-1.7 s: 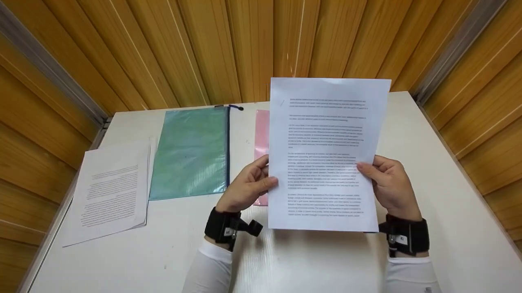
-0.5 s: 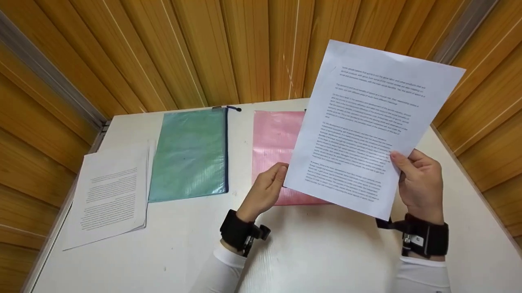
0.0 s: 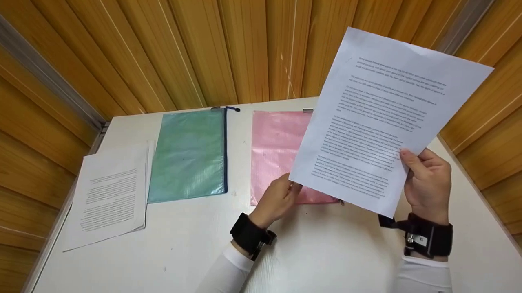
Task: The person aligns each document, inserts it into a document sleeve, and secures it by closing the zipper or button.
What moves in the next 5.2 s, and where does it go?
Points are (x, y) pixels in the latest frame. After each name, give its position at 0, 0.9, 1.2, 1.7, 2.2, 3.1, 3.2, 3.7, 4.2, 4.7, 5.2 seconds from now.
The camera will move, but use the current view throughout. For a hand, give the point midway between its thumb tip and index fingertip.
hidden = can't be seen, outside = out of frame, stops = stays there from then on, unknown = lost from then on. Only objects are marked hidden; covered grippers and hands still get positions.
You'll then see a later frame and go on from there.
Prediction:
pink document sleeve with red zipper: (294, 156) (291, 157) (278, 166) (268, 179) (266, 177) (265, 177) (265, 177) (264, 175) (262, 182) (260, 183) (268, 184)
left hand: (310, 178) (299, 202) (288, 205) (292, 207) (304, 202) (303, 193) (302, 190) (294, 183) (286, 176) (270, 176) (270, 177)
right hand: (407, 145) (416, 144) stops

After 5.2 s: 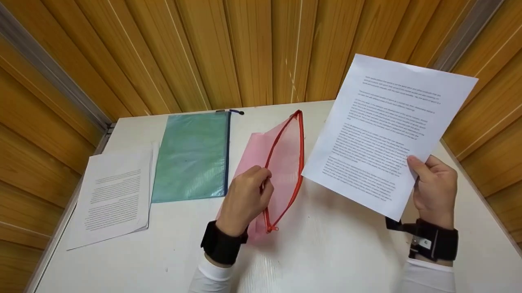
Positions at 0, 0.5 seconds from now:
pink document sleeve with red zipper: (266, 177) (269, 140)
left hand: (275, 183) (276, 154)

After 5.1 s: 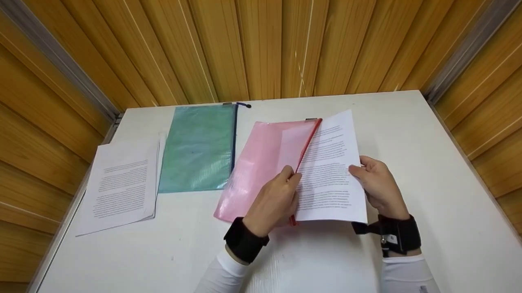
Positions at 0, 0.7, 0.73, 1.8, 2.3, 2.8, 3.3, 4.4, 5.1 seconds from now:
white printed document: (314, 169) (305, 172) (305, 171) (294, 175) (288, 177) (284, 179) (282, 180) (284, 184) (299, 170)
pink document sleeve with red zipper: (268, 171) (275, 174) (275, 174) (279, 176) (281, 178) (283, 180) (282, 182) (285, 185) (299, 170)
left hand: (302, 185) (312, 186) (312, 186) (319, 191) (319, 191) (321, 194) (324, 196) (328, 211) (317, 218)
right hand: (351, 163) (342, 167) (342, 167) (328, 173) (323, 176) (318, 180) (314, 185) (316, 177) (329, 166)

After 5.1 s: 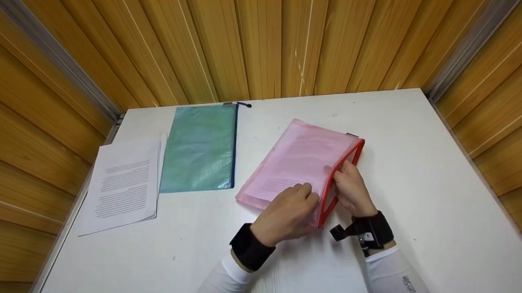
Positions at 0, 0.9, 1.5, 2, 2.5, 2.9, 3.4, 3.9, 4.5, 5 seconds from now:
white printed document: (299, 169) (293, 162) (289, 168) (295, 175) (294, 175) (285, 176) stops
pink document sleeve with red zipper: (299, 170) (293, 162) (289, 168) (295, 175) (294, 175) (285, 176) stops
left hand: (317, 217) (298, 192) (320, 208) (332, 225) (333, 213) (321, 197) (319, 194) (318, 197) (322, 199) (323, 197)
right hand: (329, 166) (324, 170) (328, 165) (333, 166) (330, 162) (333, 163) (324, 200) (326, 197) (328, 196) (329, 193)

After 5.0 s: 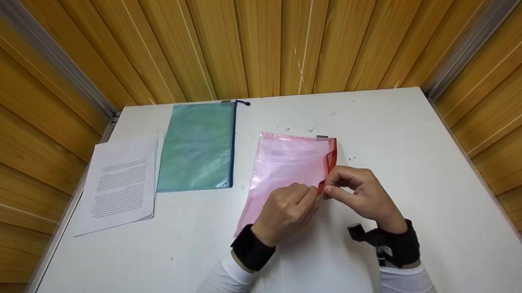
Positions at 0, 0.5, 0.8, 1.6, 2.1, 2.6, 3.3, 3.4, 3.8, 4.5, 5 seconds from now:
white printed document: (286, 177) (286, 177) (287, 177) (289, 180) (290, 181) (294, 184) (297, 186) (298, 185) (299, 187) (302, 192) (303, 195)
pink document sleeve with red zipper: (286, 177) (286, 177) (287, 177) (289, 180) (290, 181) (294, 183) (297, 186) (298, 185) (299, 187) (302, 192) (303, 195)
left hand: (323, 198) (324, 199) (325, 198) (332, 205) (335, 208) (338, 213) (340, 219) (340, 219) (341, 222) (346, 231) (349, 236)
right hand: (330, 193) (332, 189) (333, 186) (336, 179) (338, 178) (339, 172) (341, 168) (341, 167) (342, 165) (347, 161) (349, 159)

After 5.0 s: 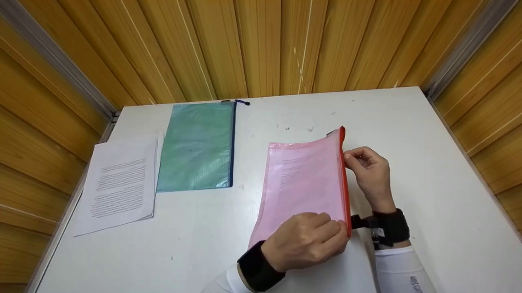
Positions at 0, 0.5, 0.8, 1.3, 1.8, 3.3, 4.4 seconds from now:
white printed document: (303, 194) (306, 195) (307, 198) (308, 201) (309, 204) (310, 206) (304, 182)
pink document sleeve with red zipper: (303, 194) (306, 196) (307, 198) (308, 201) (309, 204) (311, 206) (304, 182)
left hand: (349, 235) (351, 239) (352, 243) (355, 250) (357, 259) (358, 262) (351, 220)
right hand: (349, 158) (352, 157) (354, 156) (356, 156) (360, 155) (359, 147) (349, 181)

